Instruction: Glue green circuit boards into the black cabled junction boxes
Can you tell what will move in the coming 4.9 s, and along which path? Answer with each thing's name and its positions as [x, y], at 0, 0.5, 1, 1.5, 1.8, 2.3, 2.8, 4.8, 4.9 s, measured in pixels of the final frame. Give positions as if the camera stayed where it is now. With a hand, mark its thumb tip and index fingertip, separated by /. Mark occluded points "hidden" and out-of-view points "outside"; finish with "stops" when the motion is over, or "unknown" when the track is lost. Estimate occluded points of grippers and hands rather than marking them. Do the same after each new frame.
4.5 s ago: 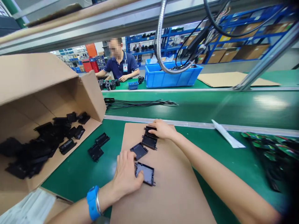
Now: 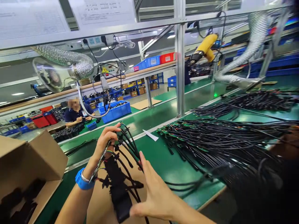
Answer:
large open cardboard box: [28, 177] [28, 177] [28, 177] [28, 177] [28, 177] [28, 177] outside [36, 173] [36, 173]
bunch of cabled green circuit boards: [114, 146] [89, 156] [75, 155] [91, 162] [117, 188] stops
left hand: [117, 136]/[117, 141] [96, 145]/[93, 145] unknown
right hand: [135, 205]/[141, 151] [123, 165]/[122, 154] [99, 131]/[105, 136] unknown

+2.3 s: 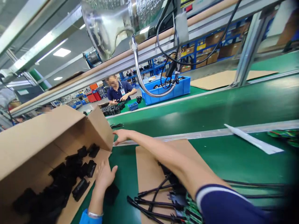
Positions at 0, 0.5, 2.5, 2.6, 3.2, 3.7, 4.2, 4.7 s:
large open cardboard box: [56, 162] [54, 158] [100, 146] stops
round green circuit board with cables: hidden hidden hidden hidden [173, 169] [167, 152] [172, 162] [163, 158]

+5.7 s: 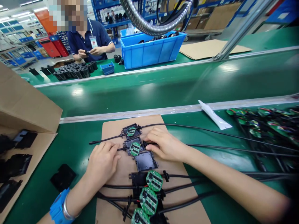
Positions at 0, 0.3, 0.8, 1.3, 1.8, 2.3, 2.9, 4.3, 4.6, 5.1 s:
white glue tube: [215, 116] [215, 116] [215, 116] [215, 116] [215, 116] [215, 116] [215, 116] hidden [140, 137] [139, 104]
round green circuit board with cables: [154, 180] [154, 181] [154, 174] [148, 162] [142, 163] stops
round green circuit board with cables: [149, 201] [149, 201] [149, 201] [149, 201] [149, 201] [151, 210] [144, 190] [146, 187] stops
left hand: [118, 154]/[119, 148] [126, 190]/[130, 190] [128, 180]/[131, 181] [126, 168]/[128, 168] [121, 182]/[126, 173] [129, 207]/[133, 198] [123, 208]/[127, 195] [158, 168]/[159, 156] [139, 153]/[139, 162] [124, 148]/[130, 139]
right hand: [148, 146]/[145, 143] [170, 184]/[168, 182] [164, 181]/[162, 174] [165, 173]/[161, 163] [162, 184]/[158, 182] outside/[161, 207] [167, 191]/[158, 188] unknown

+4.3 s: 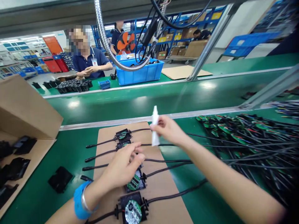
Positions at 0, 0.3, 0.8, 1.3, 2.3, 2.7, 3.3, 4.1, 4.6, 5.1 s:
white glue tube: hidden [129, 139] [119, 112] [110, 120] [115, 118] [114, 117] [119, 119] [116, 130] [118, 129] [123, 126]
left hand: [140, 156]/[142, 149] [127, 147]/[128, 156] [117, 144]/[121, 139] [126, 157]/[126, 142] [127, 159]/[127, 143] [128, 159]/[127, 143] [126, 164]/[130, 155] [129, 172]/[130, 156] [131, 174]/[131, 157] [126, 171]/[131, 162]

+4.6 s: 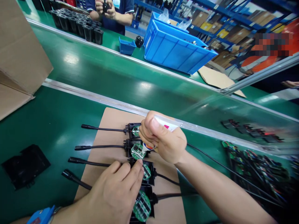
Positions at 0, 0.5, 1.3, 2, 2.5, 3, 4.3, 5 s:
white glue tube: [158, 133] [179, 136] [176, 167] [180, 161] [192, 215] outside outside hidden
left hand: [140, 195]/[145, 169] [139, 196]/[146, 179] [137, 206]/[143, 191] [135, 206]/[143, 190] outside outside outside outside
right hand: [152, 119]/[156, 134] [177, 122]/[174, 140] [177, 155]/[174, 171] [182, 148]/[178, 163] [212, 207]/[196, 220] [182, 218]/outside unknown

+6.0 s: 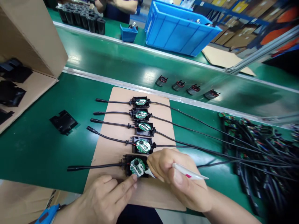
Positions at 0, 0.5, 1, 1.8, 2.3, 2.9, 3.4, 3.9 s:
white glue tube: [175, 172] [163, 171] [220, 105] [217, 121] stops
round green circuit board with cables: [137, 167] [137, 167] [137, 167] [149, 168] [142, 170] [140, 165] [140, 166] [142, 166]
left hand: [122, 196]/[136, 185] [191, 175]/[176, 155] [145, 156]/[147, 148] [126, 172]/[126, 171] [132, 168]/[131, 166] [124, 164]/[132, 159] [123, 174]/[135, 161] [135, 180]/[143, 170]
right hand: [183, 176]/[177, 181] outside/[204, 219] [229, 97]/[233, 103] [179, 185]/[161, 174] [157, 190]/[147, 182] [150, 189]/[141, 172] [146, 186]/[141, 168] [163, 189]/[157, 182]

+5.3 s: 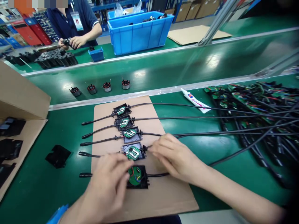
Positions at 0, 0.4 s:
left hand: [124, 170]/[132, 160] [119, 157]/[119, 157]
right hand: [155, 154]/[148, 155] [163, 157]/[156, 158]

